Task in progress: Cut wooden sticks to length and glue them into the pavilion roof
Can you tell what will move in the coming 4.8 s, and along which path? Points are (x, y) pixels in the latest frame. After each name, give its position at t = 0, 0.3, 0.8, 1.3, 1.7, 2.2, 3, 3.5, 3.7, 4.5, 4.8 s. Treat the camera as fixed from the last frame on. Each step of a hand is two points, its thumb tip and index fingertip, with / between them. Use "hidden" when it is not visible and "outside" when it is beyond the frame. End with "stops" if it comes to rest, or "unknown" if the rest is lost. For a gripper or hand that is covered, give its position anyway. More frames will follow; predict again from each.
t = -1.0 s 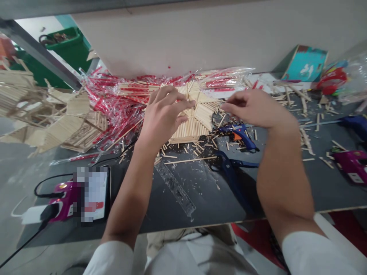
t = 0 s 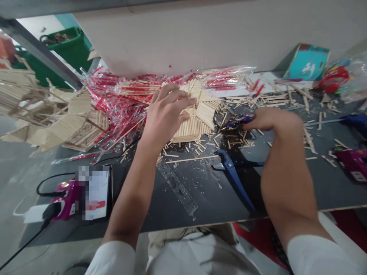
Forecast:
blue hot glue gun with orange trigger: (253, 110) (263, 96) (234, 62) (219, 77) (215, 79) (216, 78) (217, 78) (219, 76) (219, 76) stops
left hand: (186, 114)/(195, 103) (185, 115)/(196, 103) (187, 115)/(195, 102) (187, 116)/(195, 101) (189, 114)/(192, 100) (190, 115)/(193, 101) (192, 116)/(193, 102) (193, 116)/(194, 103) (192, 115)/(195, 102) (189, 115)/(197, 103) (188, 115)/(199, 102)

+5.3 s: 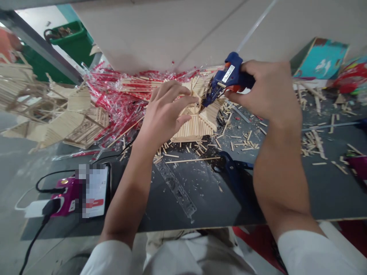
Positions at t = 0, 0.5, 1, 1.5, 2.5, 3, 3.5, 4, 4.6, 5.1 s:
blue hot glue gun with orange trigger: (227, 76) (231, 74) (228, 74) (227, 74) (258, 125) (258, 128) (262, 133) (269, 143) stops
clear plastic ruler: (176, 188) (176, 188) (176, 188) (176, 188) (176, 188) (184, 197) (193, 196) (223, 154) (197, 125) (212, 112)
left hand: (189, 115)/(201, 102) (190, 115)/(201, 98) (193, 116)/(199, 102) (189, 115)/(200, 103) (158, 127)/(165, 114) (180, 194)/(184, 194) (193, 195)/(195, 194) (210, 163)/(210, 158) (163, 128)/(163, 128) (175, 119)/(171, 121)
right hand: (229, 93)/(229, 87) (231, 92)/(231, 83) (227, 95)/(230, 86) (226, 94)/(230, 85) (253, 133)/(262, 130) (260, 135)/(262, 127) unknown

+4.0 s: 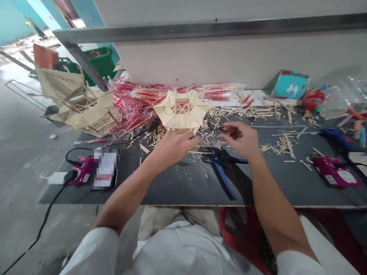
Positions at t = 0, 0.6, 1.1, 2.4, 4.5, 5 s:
clear plastic ruler: (206, 140) (188, 116) (200, 112) stops
left hand: (196, 143)/(196, 142) (165, 117)/(165, 118) (174, 114)/(172, 116) (176, 112)/(174, 114) (175, 112)/(171, 117) (175, 112)/(171, 115)
right hand: (220, 135)/(222, 127) (209, 108)/(216, 113) (220, 113)/(224, 115) (228, 112)/(229, 113) stops

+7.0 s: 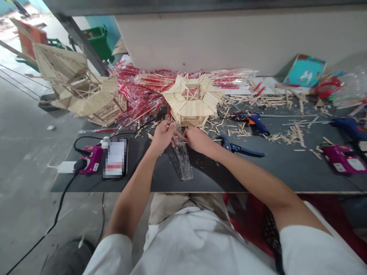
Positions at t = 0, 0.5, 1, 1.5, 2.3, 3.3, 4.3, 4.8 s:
clear plastic ruler: (182, 155) (194, 156) (195, 160) (192, 160) stops
left hand: (180, 120)/(174, 127) (192, 128)/(191, 130) (195, 132)/(192, 135) (194, 133)/(191, 134) (196, 135)/(191, 135) (193, 131)/(189, 134) stops

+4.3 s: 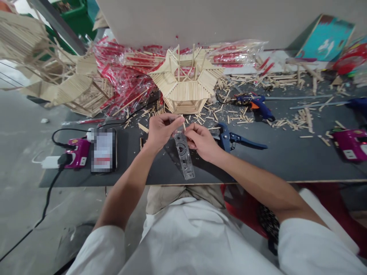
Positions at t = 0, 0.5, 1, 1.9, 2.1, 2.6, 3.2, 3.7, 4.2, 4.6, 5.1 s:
left hand: (185, 118)/(181, 123) (187, 119)/(182, 124) (188, 119)/(182, 123) (187, 119)/(183, 123) (186, 119)/(182, 123) (186, 119)/(182, 123) (183, 124)/(189, 117) (175, 126)/(185, 130) (175, 126)/(185, 128) (175, 126)/(185, 128) (184, 125)/(187, 127)
right hand: (182, 132)/(189, 134) (182, 132)/(188, 135) (181, 131)/(188, 135) (183, 131)/(190, 134) (183, 131)/(189, 134) (184, 132)/(190, 134) (186, 131)/(193, 128) (183, 136)/(190, 131) (185, 134)/(192, 130) (184, 132)/(191, 130) (191, 130)/(194, 130)

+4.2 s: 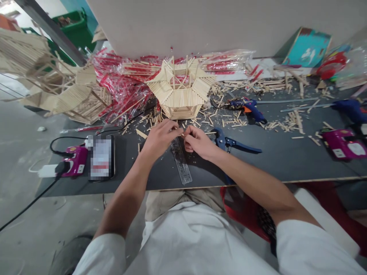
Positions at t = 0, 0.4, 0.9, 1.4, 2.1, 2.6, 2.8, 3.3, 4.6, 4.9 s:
blue-handled cutter: (224, 142) (224, 142) (224, 142) (224, 142) (224, 142) (224, 142) (223, 147) (239, 139) (198, 143) (195, 143)
short wooden stick: (182, 135) (182, 135) (185, 130) (185, 131) (187, 130) (187, 127) (187, 127) (187, 126) (190, 131) (188, 132)
left hand: (172, 131)/(182, 133) (172, 131)/(182, 132) (180, 130)/(184, 132) (181, 130)/(183, 133) (179, 130)/(183, 132) (182, 129)/(185, 129) stops
right hand: (182, 139)/(188, 135) (181, 137)/(188, 134) (188, 135)/(191, 135) (187, 135)/(191, 134) (187, 138)/(190, 135) (206, 146)/(211, 131) (218, 158)/(236, 137) (245, 150)/(252, 145) (197, 157)/(196, 146) (193, 160)/(197, 144)

